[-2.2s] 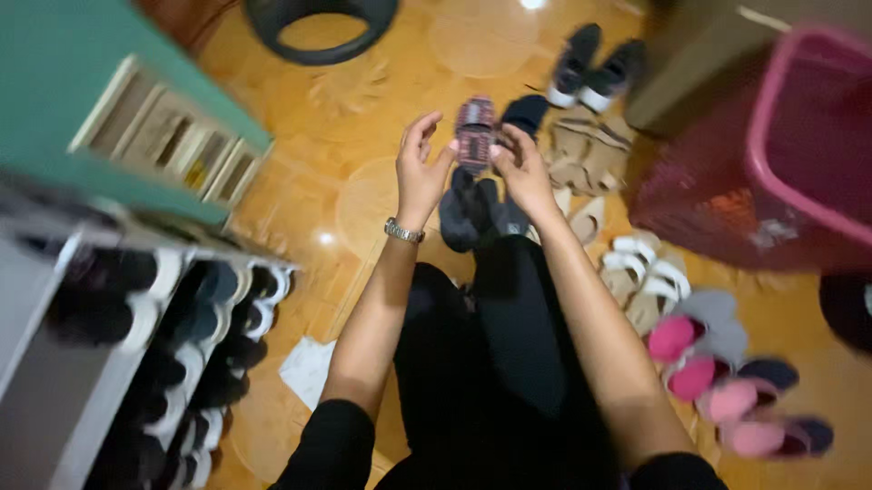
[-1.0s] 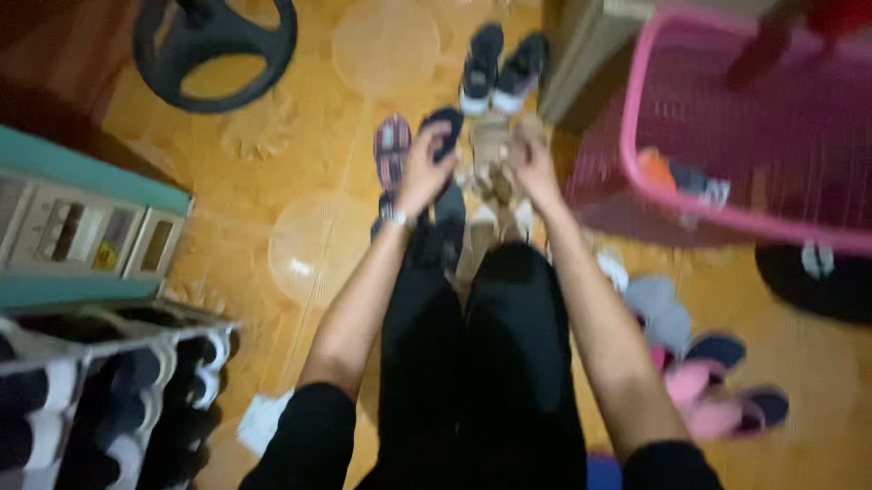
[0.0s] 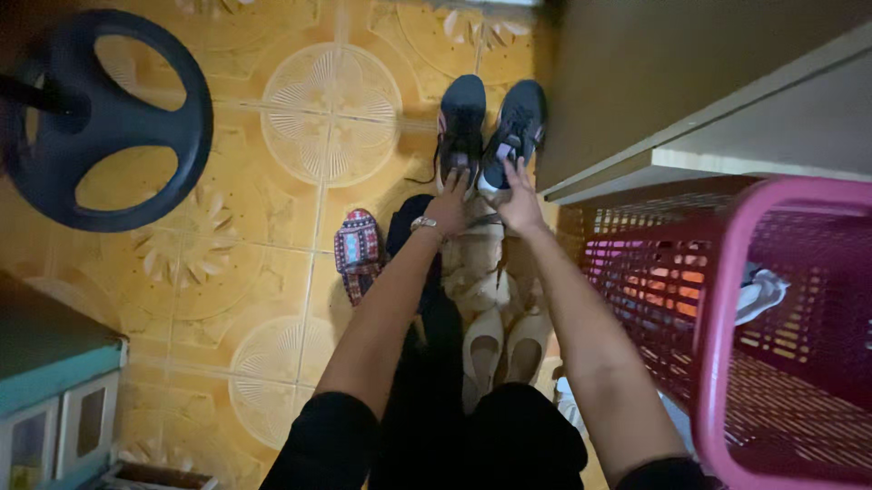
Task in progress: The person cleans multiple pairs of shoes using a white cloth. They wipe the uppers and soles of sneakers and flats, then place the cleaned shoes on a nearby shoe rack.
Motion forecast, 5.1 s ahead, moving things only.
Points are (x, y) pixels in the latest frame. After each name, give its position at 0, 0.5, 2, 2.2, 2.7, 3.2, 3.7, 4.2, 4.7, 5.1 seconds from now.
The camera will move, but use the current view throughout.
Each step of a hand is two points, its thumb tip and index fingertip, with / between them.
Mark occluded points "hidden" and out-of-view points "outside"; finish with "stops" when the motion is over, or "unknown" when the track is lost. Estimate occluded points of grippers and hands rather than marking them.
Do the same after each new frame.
black sneaker with pink accents and white sole: (461, 132) (467, 132) (183, 358) (201, 400) (288, 405) (294, 422) (295, 416) (297, 441) (283, 449) (299, 403)
black sneaker with pink accents and white sole: (514, 133) (514, 134) (187, 354) (195, 405) (285, 405) (282, 435) stops
left hand: (466, 213)/(463, 168) (464, 188)/(463, 183) (272, 398)/(264, 392) (276, 427)/(271, 421) (351, 418)/(350, 413) (275, 445)/(277, 434) (309, 421)/(305, 425) (291, 488)/(295, 486) (245, 489)/outside (299, 403)/(311, 410)
right hand: (491, 198)/(508, 158) (496, 194)/(506, 175) (275, 367)/(262, 369) (274, 402)/(262, 406) (356, 404)/(346, 395) (289, 381)/(280, 372) (317, 396)/(311, 380) (302, 396)/(310, 387) (229, 404)/(240, 392) (299, 389)/(308, 376)

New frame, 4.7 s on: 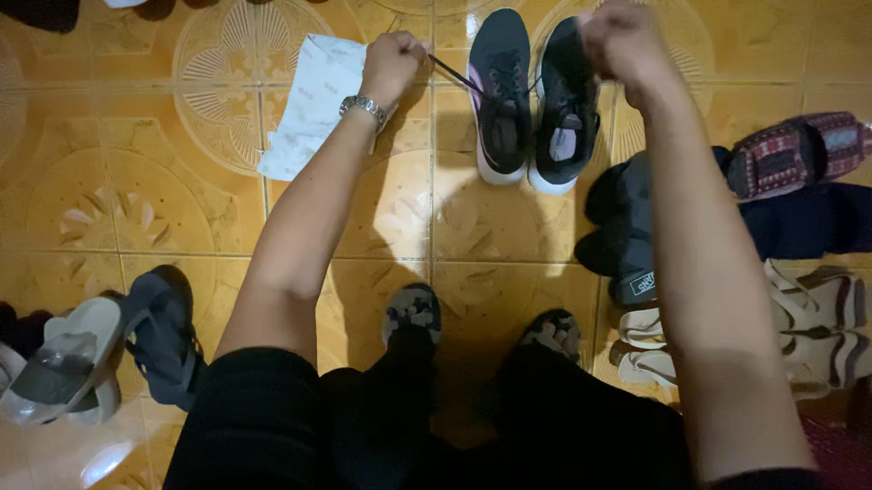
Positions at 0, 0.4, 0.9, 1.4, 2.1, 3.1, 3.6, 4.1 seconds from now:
black sneaker with pink accents and white sole: (500, 95) (503, 97) (493, 92) (497, 98) (504, 86) (498, 93) (482, 123) (483, 122)
left hand: (420, 44)/(411, 53) (492, 94)/(479, 111) (504, 96)/(507, 103) (503, 76)/(492, 68) (424, 56)/(416, 50) (492, 53)/(492, 78) (499, 96)/(504, 92) (492, 89)/(495, 87)
right hand: (594, 8)/(605, 22) (525, 96)/(537, 105) (510, 59)/(496, 57) (519, 66)/(518, 72) (575, 79)/(585, 72) (529, 92)/(530, 98) (512, 88)/(504, 89) (499, 105)/(491, 107)

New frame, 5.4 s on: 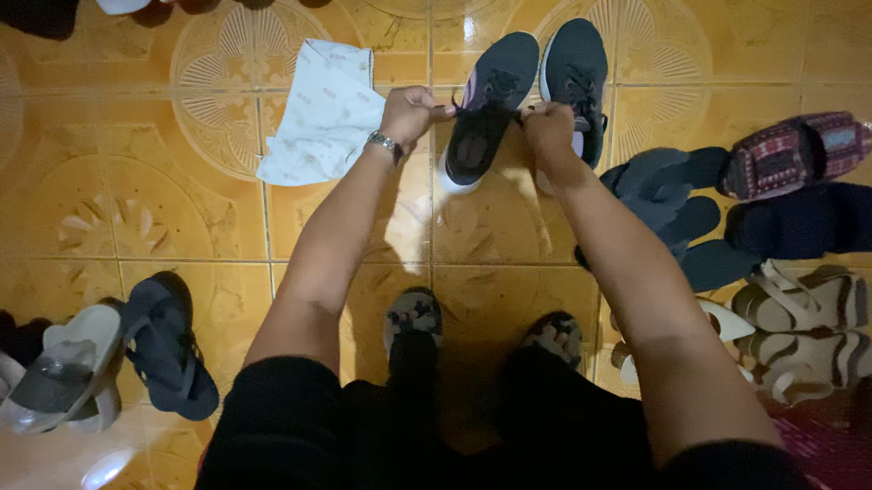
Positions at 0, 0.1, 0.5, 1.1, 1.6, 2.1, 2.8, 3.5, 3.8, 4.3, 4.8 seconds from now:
black sneaker with pink accents and white sole: (489, 110) (487, 108) (491, 105) (483, 38) (501, 79) (520, 117) (533, 99) (522, 83) (560, 30) (555, 82) (600, 73)
white cloth: (322, 114) (322, 114) (322, 114) (322, 114) (330, 115) (488, 37) (423, 78) (453, 135) (503, 92) (479, 56) (475, 76)
left hand: (453, 108)/(436, 109) (450, 113)/(435, 113) (467, 128)/(450, 115) (428, 96)/(430, 71) (349, 115)/(333, 99) (469, 53)/(503, 25) (429, 21)/outside (514, 14)/outside (534, 143)/(561, 117) outside (474, 5)/(481, 8)
right hand: (526, 110)/(531, 119) (527, 115)/(532, 121) (527, 110)/(516, 117) (485, 83)/outside (534, 49)/(500, 51) (545, 64)/(507, 74) (546, 60)/(517, 73) (546, 39)/(521, 30) (597, 18)/(565, 14) (546, 65)/(532, 28) (575, 64)/(557, 26)

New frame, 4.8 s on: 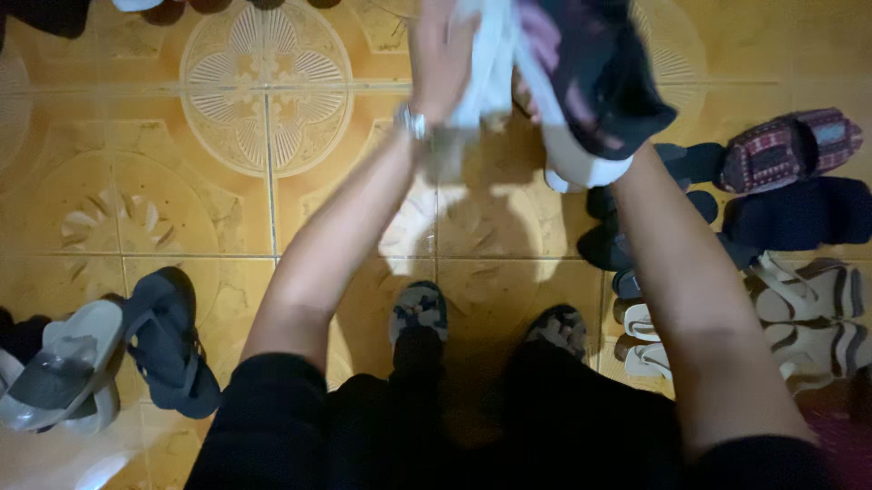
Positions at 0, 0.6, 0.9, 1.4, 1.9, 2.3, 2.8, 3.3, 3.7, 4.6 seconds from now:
black sneaker with pink accents and white sole: (594, 75) (575, 59) (627, 22) (573, 19) (500, 104) (536, 77) (592, 70) (533, 114) (535, 102) (499, 102)
white cloth: (480, 75) (498, 81) (521, 54) (503, 50) (499, 65) (514, 43) (480, 78) (510, 39) (517, 71) (467, 19)
left hand: (474, 10)/(480, 13) (509, 114)/(528, 90) (538, 105)/(576, 66) (521, 118)/(544, 68) outside (510, 90)/(543, 65) (463, 86)/(479, 69) (495, 54)/(528, 6) (527, 112)/(551, 82) (466, 18)/(465, 14)
right hand: (571, 66)/(553, 30) (640, 18)/(582, 1) (642, 38)/(600, 17) (603, 23)/(597, 12) (539, 50)/(551, 1) (561, 32)/outside (640, 31)/(589, 30) (549, 66)/(531, 55) (548, 52)/(530, 55) (521, 53)/(496, 67)

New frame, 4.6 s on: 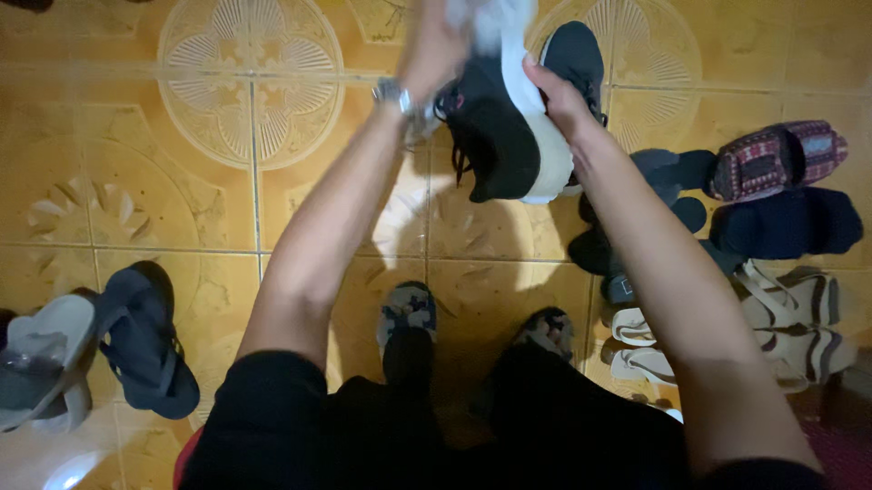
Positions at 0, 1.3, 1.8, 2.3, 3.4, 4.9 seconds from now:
black sneaker with pink accents and white sole: (507, 109) (582, 157) (646, 144) (730, 130) (825, 93) (812, 68)
white cloth: (484, 24) (581, 7) outside outside (589, 137) (486, 123)
left hand: (480, 23)/(479, 19) (582, 69)/(614, 27) outside outside (657, 109)/(651, 81) (527, 107)/(519, 84)
right hand: (533, 62)/(505, 74) (624, 99)/(560, 101) (718, 122)/(663, 108) (769, 116)/(703, 95) outside/(851, 106) outside/(855, 30)

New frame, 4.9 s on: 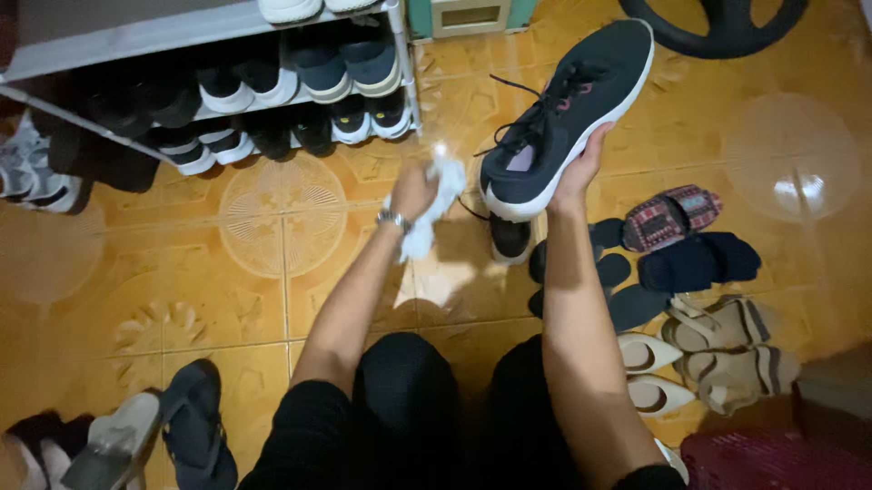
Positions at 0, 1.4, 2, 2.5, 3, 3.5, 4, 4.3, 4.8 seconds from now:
black sneaker with pink accents and white sole: (565, 120) outside outside hidden hidden hidden hidden hidden hidden
black sneaker with pink accents and white sole: (510, 234) (510, 234) (510, 234) (510, 234) (498, 207) (506, 212) (492, 218) (483, 214) (485, 215)
white cloth: (433, 201) (411, 210) stops
left hand: (438, 176)/(433, 165) outside outside (426, 142)/(429, 127) (482, 215)/(472, 223) (486, 205)/(491, 209) (488, 203)/(482, 213) (505, 205)/(513, 206) (489, 190)/(501, 186)
right hand: (609, 126)/(578, 99) (114, 141)/(118, 124) (321, 168)/(320, 169) (514, 187)/(513, 181) (498, 243)/(512, 235) (525, 225)/(524, 222) (535, 219)/(524, 218) (497, 198)/(492, 189) (506, 196)/(502, 190)

